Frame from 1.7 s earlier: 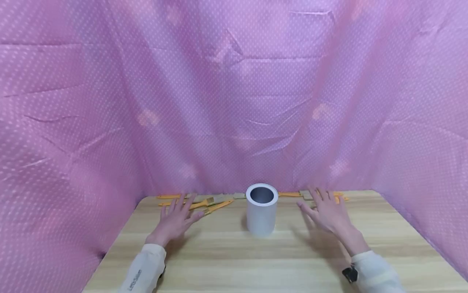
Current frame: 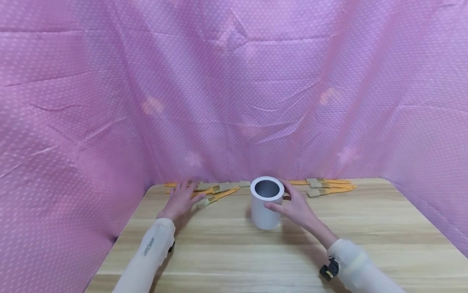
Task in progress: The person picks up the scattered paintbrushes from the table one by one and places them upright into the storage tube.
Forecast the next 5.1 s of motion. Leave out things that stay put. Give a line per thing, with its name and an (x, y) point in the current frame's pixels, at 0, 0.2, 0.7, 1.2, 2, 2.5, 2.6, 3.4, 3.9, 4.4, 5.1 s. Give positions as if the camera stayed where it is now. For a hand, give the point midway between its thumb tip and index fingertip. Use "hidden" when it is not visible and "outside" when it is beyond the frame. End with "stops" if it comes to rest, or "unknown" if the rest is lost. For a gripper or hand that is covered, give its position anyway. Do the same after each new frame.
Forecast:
white cylindrical storage tube: (266, 203) (267, 207) (267, 215) stops
orange-handled paintbrush: (210, 190) (210, 190) (209, 191) (211, 190) (210, 188) (208, 186) (208, 183) (213, 182) (223, 175) (242, 172) (256, 170)
left hand: (199, 188) (196, 188) (194, 194) (194, 197) (195, 196) (192, 195) (192, 194) (205, 197) (219, 194) (236, 191) (252, 189)
right hand: (266, 191) (267, 194) (268, 201) stops

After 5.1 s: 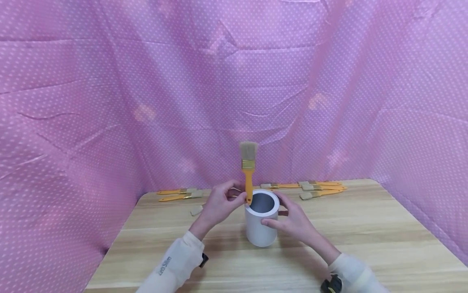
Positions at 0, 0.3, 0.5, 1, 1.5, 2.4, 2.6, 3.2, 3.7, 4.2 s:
orange-handled paintbrush: (249, 173) (252, 174) (253, 174) (266, 207) stops
left hand: (244, 192) (247, 192) (249, 192) (248, 192) (227, 190) (181, 188) (180, 193) (182, 198) (182, 198) (183, 194)

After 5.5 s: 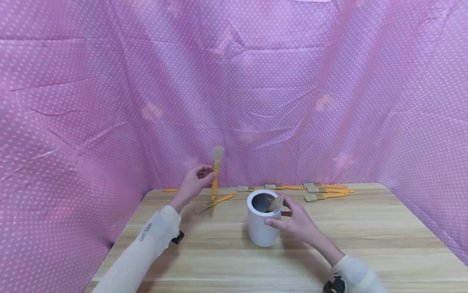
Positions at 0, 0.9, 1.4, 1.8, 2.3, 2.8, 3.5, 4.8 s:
orange-handled paintbrush: (216, 173) (247, 170) (253, 178) (259, 183) (266, 200) (269, 209) stops
left hand: (212, 172) (243, 173) (248, 178) (255, 184) (257, 191) (242, 189) (203, 182) (175, 193)

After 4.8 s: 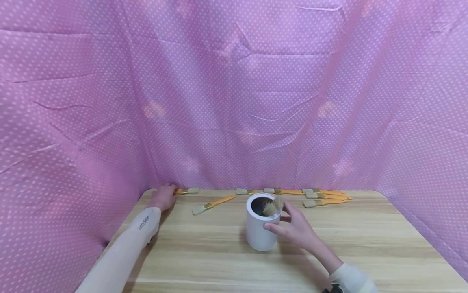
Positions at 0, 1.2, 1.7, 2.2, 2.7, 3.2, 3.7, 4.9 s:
orange-handled paintbrush: (180, 191) (179, 186) (184, 184) (194, 184) (221, 185) (250, 185) (265, 193) (264, 211)
left hand: (174, 193) (172, 192) (178, 187) (192, 186) (219, 187) (247, 189) (261, 198) (249, 196)

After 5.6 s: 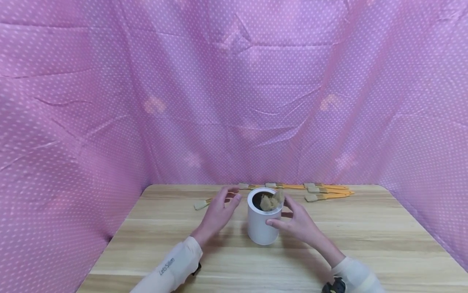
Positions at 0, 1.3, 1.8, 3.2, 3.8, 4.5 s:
orange-handled paintbrush: (209, 201) (222, 200) (213, 204) (209, 209) (228, 198) (243, 178)
left hand: (237, 191) (229, 200) (219, 214) (206, 206) (224, 197) (240, 181)

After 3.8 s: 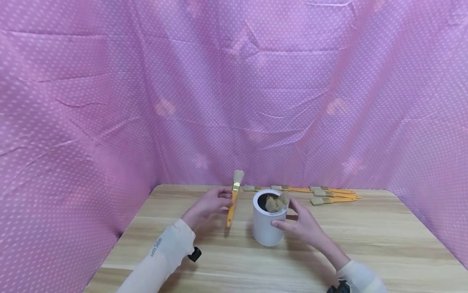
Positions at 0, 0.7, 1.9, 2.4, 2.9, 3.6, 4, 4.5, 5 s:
white cylindrical storage tube: (269, 219) (270, 219) (270, 219) (270, 218) (268, 218) (244, 211) stops
orange-handled paintbrush: (234, 199) (249, 179) (266, 194) (236, 195) stops
left hand: (230, 198) (247, 182) (262, 196) (261, 199) (261, 201) (236, 196) stops
right hand: (272, 208) (272, 208) (273, 208) (273, 208) (272, 212) (272, 218) (270, 200) stops

